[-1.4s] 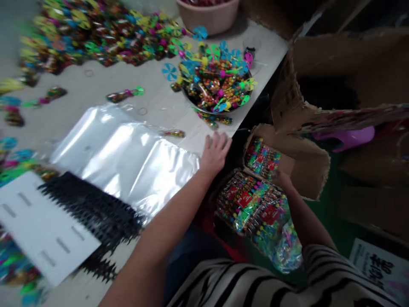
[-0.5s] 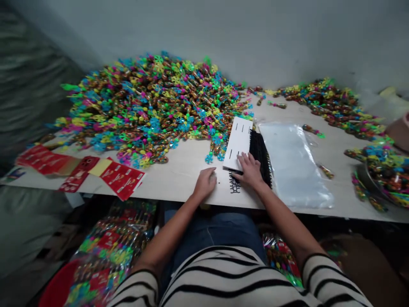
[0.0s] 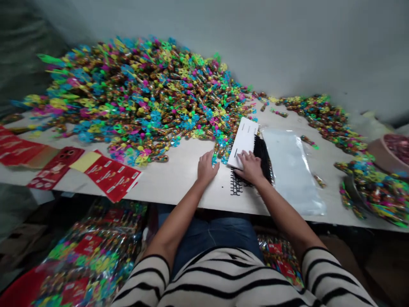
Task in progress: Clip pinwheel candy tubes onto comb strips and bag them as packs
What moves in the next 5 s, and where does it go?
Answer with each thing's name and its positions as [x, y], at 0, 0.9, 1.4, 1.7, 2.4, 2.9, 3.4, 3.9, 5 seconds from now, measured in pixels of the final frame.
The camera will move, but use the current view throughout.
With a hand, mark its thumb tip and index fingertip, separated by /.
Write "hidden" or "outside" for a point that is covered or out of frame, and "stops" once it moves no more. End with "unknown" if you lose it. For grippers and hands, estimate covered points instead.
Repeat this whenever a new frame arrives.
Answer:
white slotted card: [243, 142] [245, 144] [247, 137] [268, 144] stops
black comb strip: [236, 183] [236, 183] [235, 170] [231, 166] [201, 168] [196, 163] [195, 161] [194, 162] [192, 164]
black comb strip: hidden [244, 169] [244, 169] [244, 169] [223, 173] [219, 160] stops
green-capped candy tube with blue pinwheel: [216, 154] [206, 152] stops
green-capped candy tube with blue pinwheel: hidden hidden hidden hidden [218, 151] [218, 151] [217, 150] [214, 180] [202, 183]
left hand: [217, 164]/[215, 153] [205, 160]/[207, 153] [238, 180]/[229, 173] [228, 178]/[226, 176] [203, 174]/[200, 178] [200, 174]/[195, 177] [200, 171]/[203, 174] [197, 172]/[199, 175] [196, 173]/[199, 174]
right hand: [236, 167]/[239, 157] [273, 167]/[277, 161] [245, 162]/[241, 158] [283, 165]/[279, 161] [229, 155]/[224, 155] [250, 148]/[250, 143] [223, 149]/[222, 149] [221, 183]/[218, 181] [199, 192]/[207, 187]

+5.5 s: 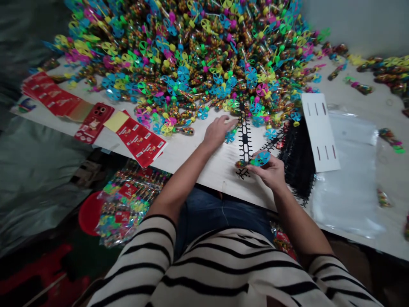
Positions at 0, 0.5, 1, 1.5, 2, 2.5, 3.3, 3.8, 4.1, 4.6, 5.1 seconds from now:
black comb strip: [245, 141] [234, 137] [228, 139] [226, 135] [224, 138] [224, 138] [224, 138] [220, 139] [223, 139] stops
green-capped candy tube with blue pinwheel: [233, 130] [214, 159] [217, 169] [218, 165] [220, 171] stops
green-capped candy tube with blue pinwheel: [252, 161] [239, 164] [229, 168] [227, 165] [229, 171] stops
pink-capped candy tube with green pinwheel: hidden hidden hidden hidden hidden [250, 101] [215, 159] [217, 163] stops
pink-capped candy tube with blue pinwheel: hidden hidden hidden hidden hidden [280, 124] [233, 158] [233, 161] [231, 162] [228, 163] [228, 163]
yellow-capped pinwheel candy tube: hidden hidden hidden hidden hidden hidden hidden hidden hidden [270, 116] [288, 101]
left hand: [231, 130]/[234, 127] [219, 158]/[217, 156] [218, 170]/[218, 166] [216, 169]/[219, 162] [214, 156]/[223, 148] [244, 108]/[245, 106] [218, 164]/[217, 160] [216, 168]/[222, 159] [216, 167]/[223, 158] [206, 142]/[216, 135] [260, 96]/[263, 98]
right hand: [245, 167]/[251, 165] [233, 170]/[239, 168] [223, 173]/[228, 169] [221, 170]/[227, 167] [256, 141]/[255, 133] [270, 129]/[275, 124] [228, 164]/[234, 161] [230, 169]/[234, 164] [229, 168]/[231, 164] [263, 117]/[263, 115] [282, 106]/[282, 107]

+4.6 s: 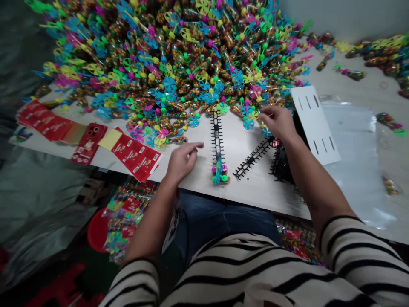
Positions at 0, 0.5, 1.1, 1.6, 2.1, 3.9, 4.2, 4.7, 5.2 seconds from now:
pink-capped pinwheel candy tube: hidden [249, 97] [197, 112] [212, 162] [213, 162] [212, 165] stops
yellow-capped pinwheel candy tube: [261, 117] [277, 100] [246, 134] [226, 160] [222, 159] [221, 163] stops
yellow-capped candy tube with blue pinwheel: hidden hidden hidden hidden hidden [245, 134] [225, 148] [225, 153] [224, 153]
left hand: [199, 151]/[209, 143] [249, 98]/[252, 99] [204, 117]/[202, 114] [212, 168]/[217, 160] [212, 169]/[218, 159] unknown
right hand: [254, 118]/[255, 116] [272, 105]/[273, 105] [243, 140]/[242, 136] [226, 166]/[220, 162] [224, 163]/[221, 160] [241, 137]/[242, 133] [222, 156]/[223, 151] [224, 160]/[224, 155] [223, 161]/[224, 156]

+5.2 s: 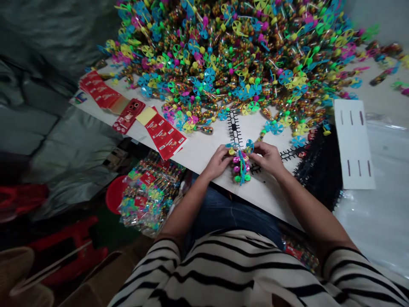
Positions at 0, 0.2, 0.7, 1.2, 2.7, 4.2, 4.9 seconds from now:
left hand: [234, 157]/[236, 153] [232, 156]/[232, 149] [230, 155]/[237, 147] [218, 133]/[220, 125] [234, 95]/[235, 92] [210, 123]/[213, 116] [182, 88]/[189, 86]
right hand: [246, 155]/[247, 151] [245, 157]/[247, 151] [240, 155]/[240, 151] [284, 123]/[280, 121] [322, 121]/[321, 114] [231, 102]/[229, 94] [216, 57]/[211, 57]

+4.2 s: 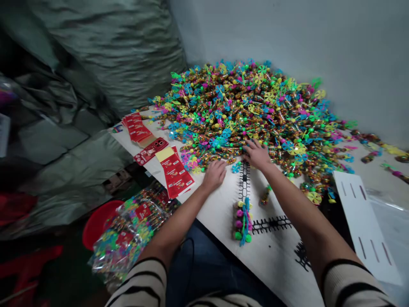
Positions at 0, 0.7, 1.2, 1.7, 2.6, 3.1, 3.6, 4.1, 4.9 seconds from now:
yellow-capped candy tube with blue pinwheel: hidden hidden [227, 131] [237, 183] [246, 199] stops
pinwheel candy tube: hidden [232, 120] [267, 168] [260, 195] [254, 201] stops
green-capped pinwheel candy tube: hidden hidden hidden hidden hidden hidden [219, 142] [230, 186] [239, 191]
green-capped pinwheel candy tube: hidden hidden hidden hidden hidden [249, 157] [284, 149] [260, 191] [253, 196]
left hand: [225, 171]/[228, 165] [207, 139]/[213, 138] [231, 136]/[232, 131] [231, 177]/[227, 184] [241, 199]/[248, 192] [223, 156]/[228, 155] [223, 149]/[224, 150] [225, 186]/[229, 184] [239, 195]/[241, 192]
right hand: [245, 156]/[244, 149] [238, 123]/[234, 121] [269, 168]/[271, 168] [256, 200]/[255, 196] [253, 202]/[250, 198] [251, 158]/[248, 158] [277, 148]/[278, 147] [255, 196]/[256, 196] [254, 200]/[251, 194]

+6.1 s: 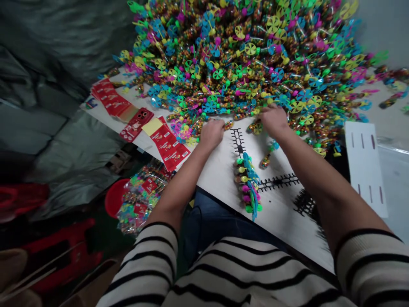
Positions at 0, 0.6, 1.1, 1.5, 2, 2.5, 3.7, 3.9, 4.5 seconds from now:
black comb strip: [242, 160] [242, 160] [242, 160] [242, 160] [242, 160] [244, 163] [228, 165] stops
yellow-capped candy tube with blue pinwheel: [225, 126] [219, 147] [225, 143] [226, 144] [228, 150] [239, 154] stops
pink-capped candy tube with green pinwheel: hidden hidden hidden [268, 110] [267, 132] [249, 153] [246, 152] [246, 152] hidden
yellow-capped pinwheel candy tube: hidden hidden hidden hidden hidden hidden hidden [157, 120] [173, 145]
left hand: [222, 130]/[225, 129] [221, 141]/[223, 133] [228, 148]/[224, 142] [232, 148]/[226, 147] [234, 153]/[232, 152] [235, 157]/[241, 149] unknown
right hand: [260, 118]/[259, 122] [287, 119]/[289, 110] [301, 130]/[309, 128] [267, 117]/[264, 119] [267, 134]/[265, 133] [249, 155]/[245, 153] [208, 121]/[204, 122] [203, 122]/[199, 124] [182, 119]/[182, 121]

